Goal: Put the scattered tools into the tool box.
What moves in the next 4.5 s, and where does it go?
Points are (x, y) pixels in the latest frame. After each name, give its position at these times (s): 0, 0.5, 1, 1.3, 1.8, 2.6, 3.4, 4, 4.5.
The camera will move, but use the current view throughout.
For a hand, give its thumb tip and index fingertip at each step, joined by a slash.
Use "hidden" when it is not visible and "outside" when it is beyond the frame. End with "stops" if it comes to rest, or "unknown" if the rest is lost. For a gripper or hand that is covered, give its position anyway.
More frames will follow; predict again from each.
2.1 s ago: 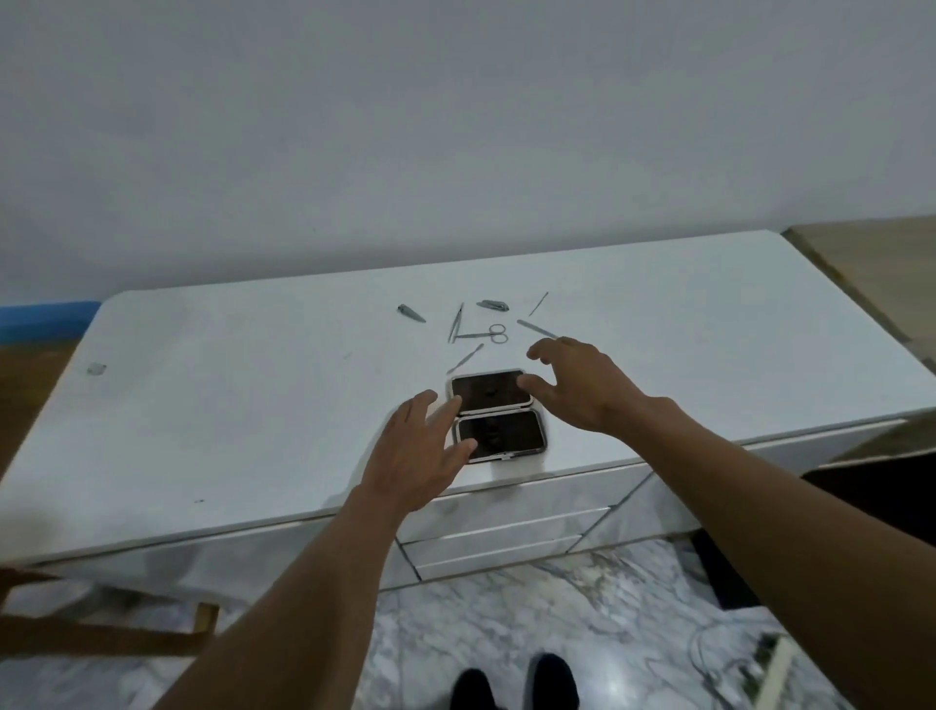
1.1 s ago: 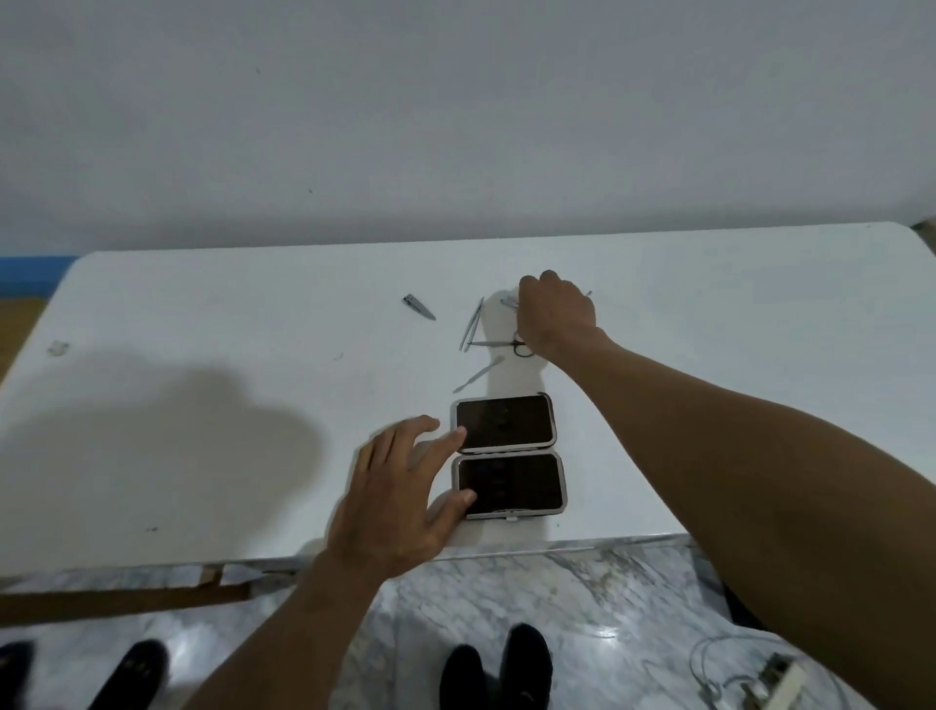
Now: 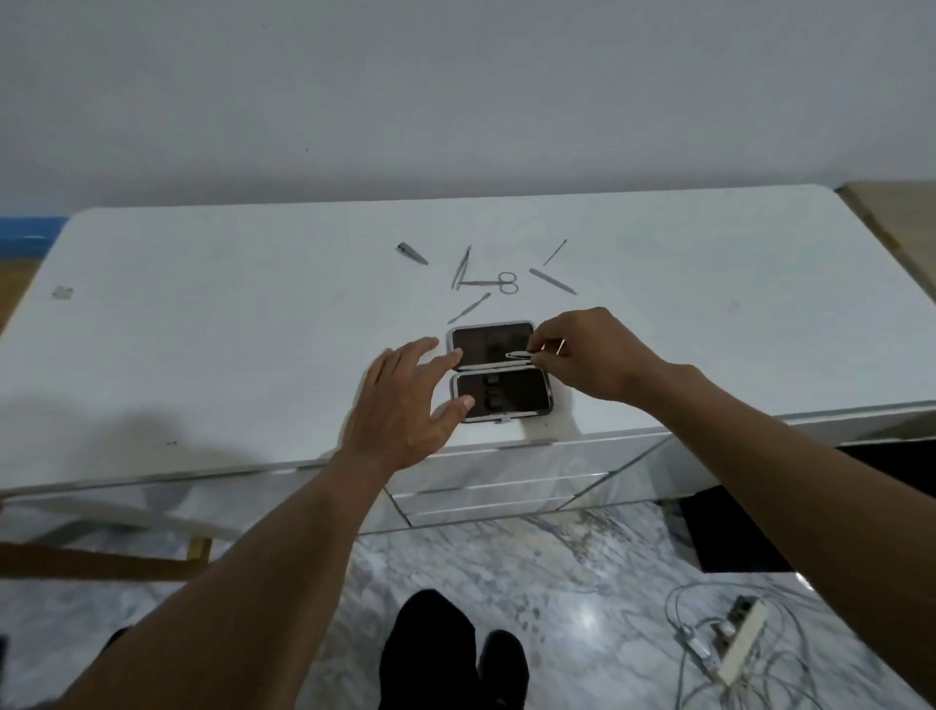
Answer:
straight-edge nail clipper: (529, 353) (526, 388) (515, 403) (501, 404) stops
slanted nail clipper: (412, 253) (412, 253) (412, 253) (412, 253) (412, 253) (412, 253) (421, 274) (514, 357) (520, 376)
left hand: (465, 396)/(454, 353) (460, 398)/(449, 347) (462, 395)/(451, 346) (462, 395)/(451, 346) (463, 397)/(451, 346) (444, 392)/(452, 349) stops
right hand: (537, 351)/(532, 352) (535, 386)/(531, 381) (526, 399)/(519, 397) (514, 399)/(509, 398) (517, 397)/(503, 395) (462, 271)/(459, 272) (416, 261)/(416, 256) (519, 356)/(518, 354) (535, 375)/(528, 369)

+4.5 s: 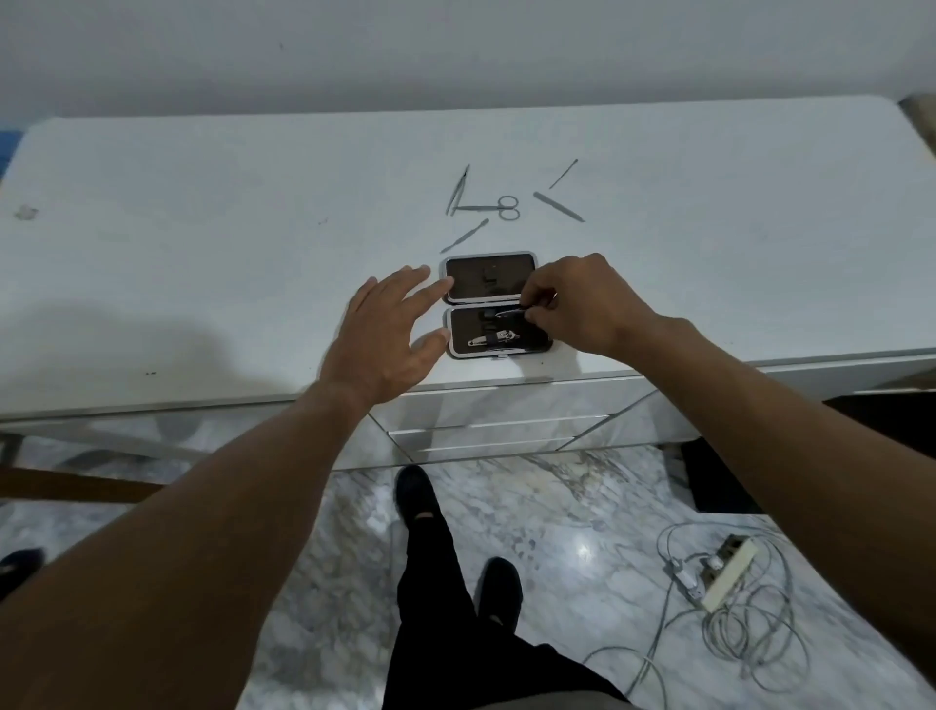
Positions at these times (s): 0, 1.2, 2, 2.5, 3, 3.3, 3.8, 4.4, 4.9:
slanted nail clipper: (516, 310) (493, 315) stops
metal tweezers: (458, 190) (458, 190) (458, 190) (445, 175) (432, 160) (455, 201) (526, 314) stops
right hand: (532, 309)/(525, 303) (520, 307)/(506, 306) (502, 258)/(501, 257) (457, 187)/(453, 190) (456, 173)/(451, 157) (466, 208)/(465, 208) (545, 316)/(536, 309) (545, 316)/(541, 314) (537, 315)/(532, 307)

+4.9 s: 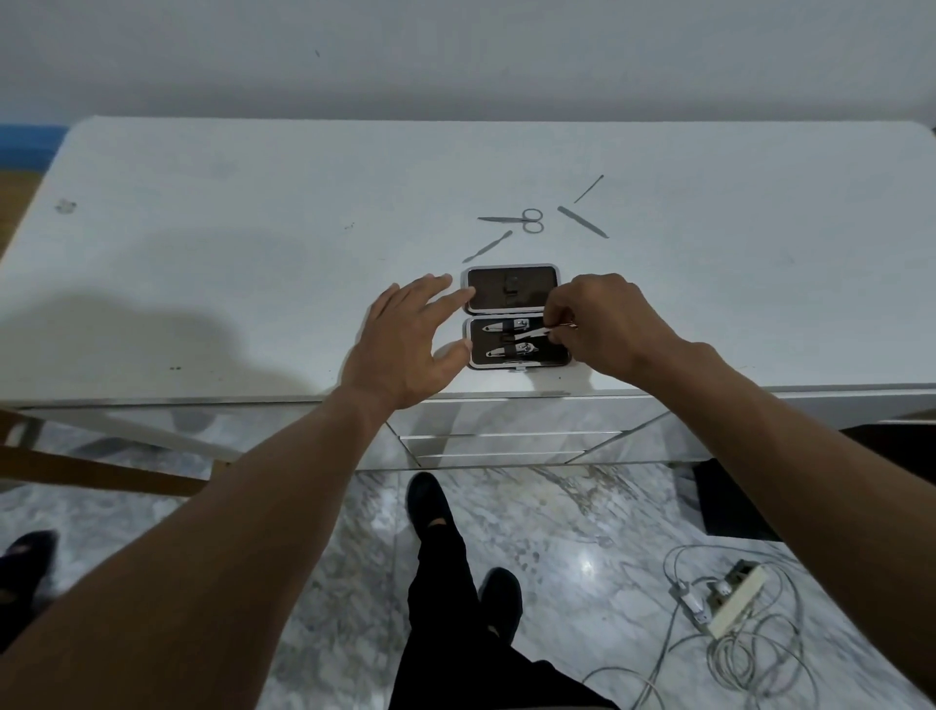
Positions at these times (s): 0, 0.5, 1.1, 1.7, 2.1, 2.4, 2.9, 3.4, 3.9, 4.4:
metal tweezers: (541, 332) (546, 303) (532, 285) (514, 286) (508, 287) stops
small metal scissors: (516, 220) (516, 220) (516, 220) (516, 220) (516, 220) (516, 220) (516, 220) (512, 209) (557, 312) (557, 334)
right hand: (557, 329)/(552, 321) (577, 298)/(566, 297) (565, 279)/(549, 276) (547, 278)/(537, 274) (546, 282)/(534, 285) (535, 284)/(525, 285) (541, 220)/(536, 221) (535, 217)/(541, 202) (583, 301)/(588, 299) (587, 314)/(592, 313)

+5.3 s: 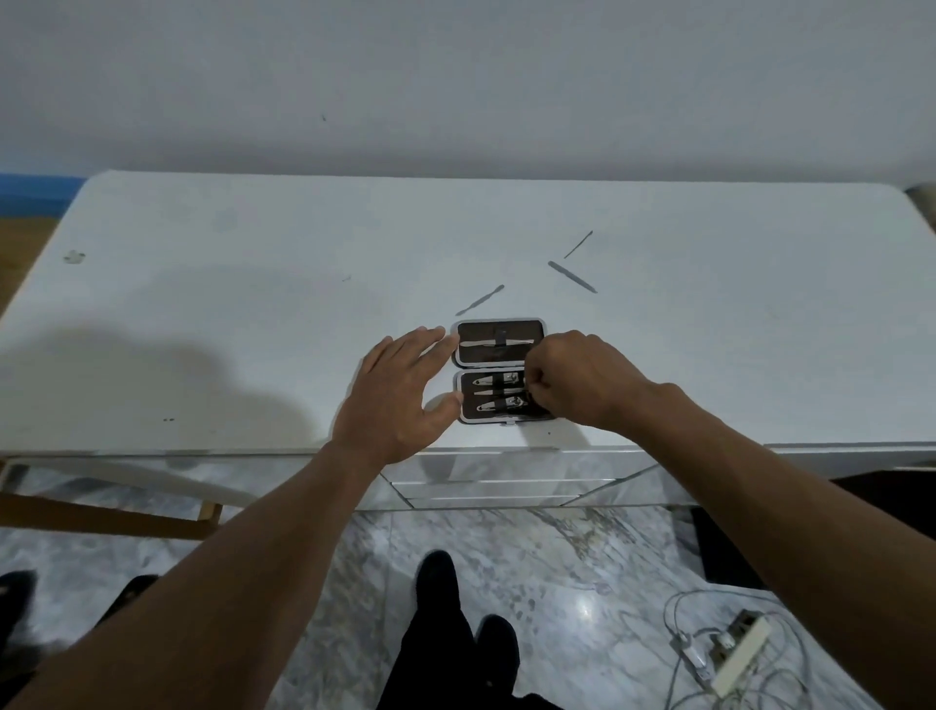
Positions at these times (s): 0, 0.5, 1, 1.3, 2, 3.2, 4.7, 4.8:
flat metal nail file: (572, 277) (561, 285) (549, 294) (549, 310) (554, 317) (547, 345) (513, 351) (510, 351)
right hand: (541, 379)/(542, 389) (565, 278)/(562, 278) (564, 295)/(558, 280) (553, 316)/(551, 308) (560, 315)/(547, 323) (564, 337)/(541, 338) (552, 338)/(534, 348) (550, 339)/(531, 347)

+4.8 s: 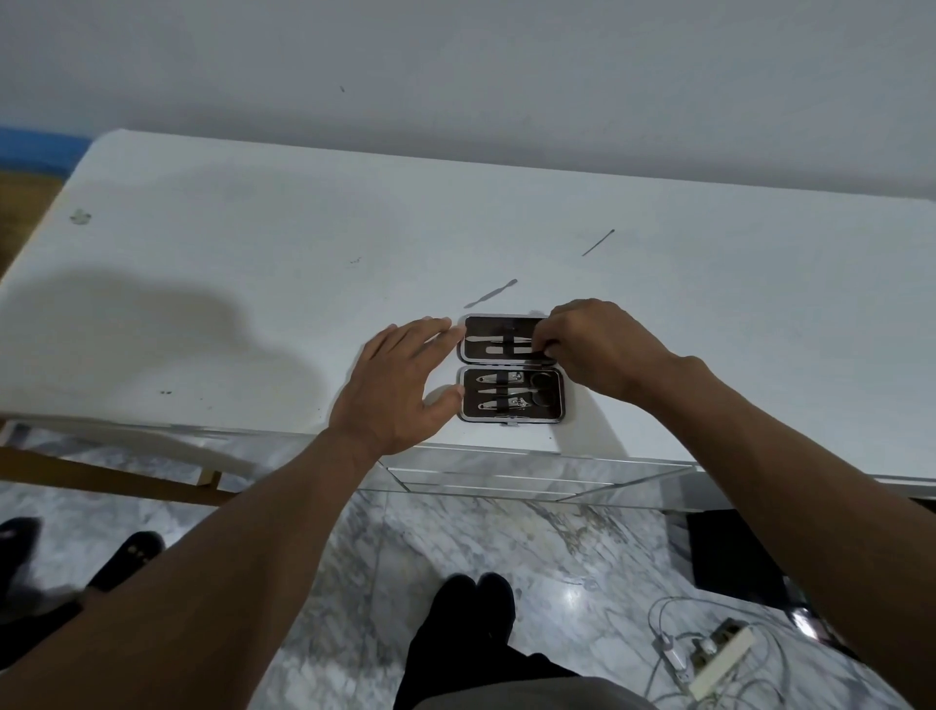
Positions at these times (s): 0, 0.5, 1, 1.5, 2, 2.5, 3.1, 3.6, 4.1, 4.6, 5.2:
slim metal cuticle knife: (491, 293) (491, 293) (491, 293) (488, 291) (510, 277) (509, 271) (500, 276) (500, 273) (504, 276) (512, 276) (516, 284)
right hand: (560, 341)/(539, 348) (538, 343)/(521, 346) (548, 291)/(535, 280) (516, 285)/(509, 287) (533, 283)/(526, 275) (528, 291)/(530, 273) (522, 276)/(514, 272) (523, 278)/(521, 266) (509, 263)/(500, 257) (495, 273)/(504, 252) (495, 266)/(508, 254)

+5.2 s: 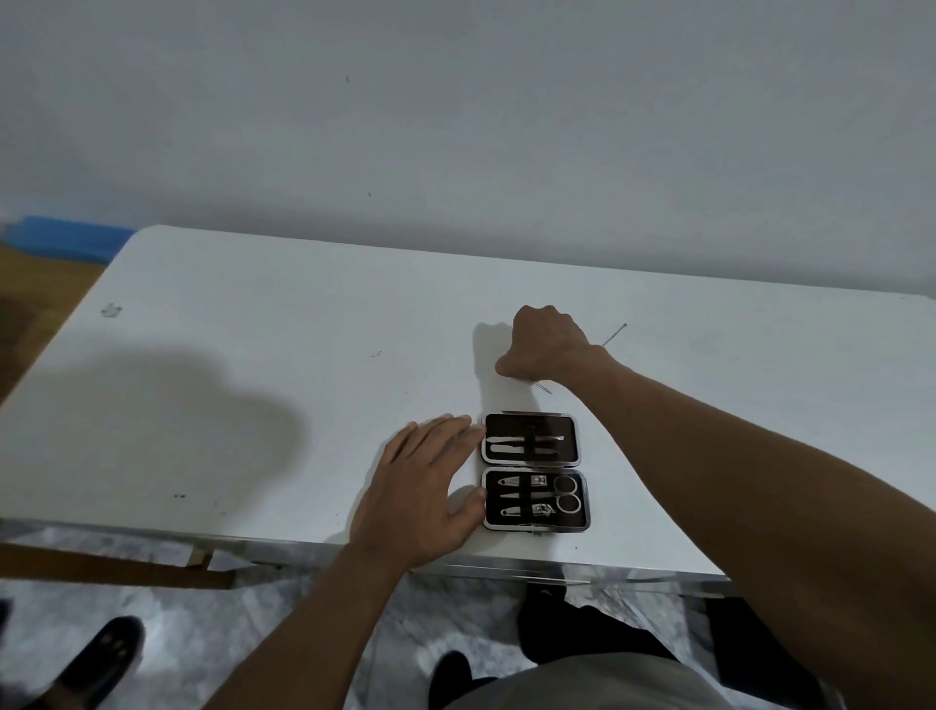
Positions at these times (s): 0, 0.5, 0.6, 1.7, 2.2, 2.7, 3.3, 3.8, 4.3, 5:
slim metal cuticle knife: (537, 384) (559, 376) (574, 389) (565, 426) (566, 425) (538, 425) (521, 422) stops
right hand: (515, 363)/(528, 353) (578, 373)/(543, 376) (594, 396)/(554, 390) (599, 417)/(571, 415) (597, 415)/(577, 417) (577, 419)/(555, 423) (548, 419)/(542, 424) (606, 391)/(589, 372) (627, 374)/(609, 358) (619, 369)/(610, 358)

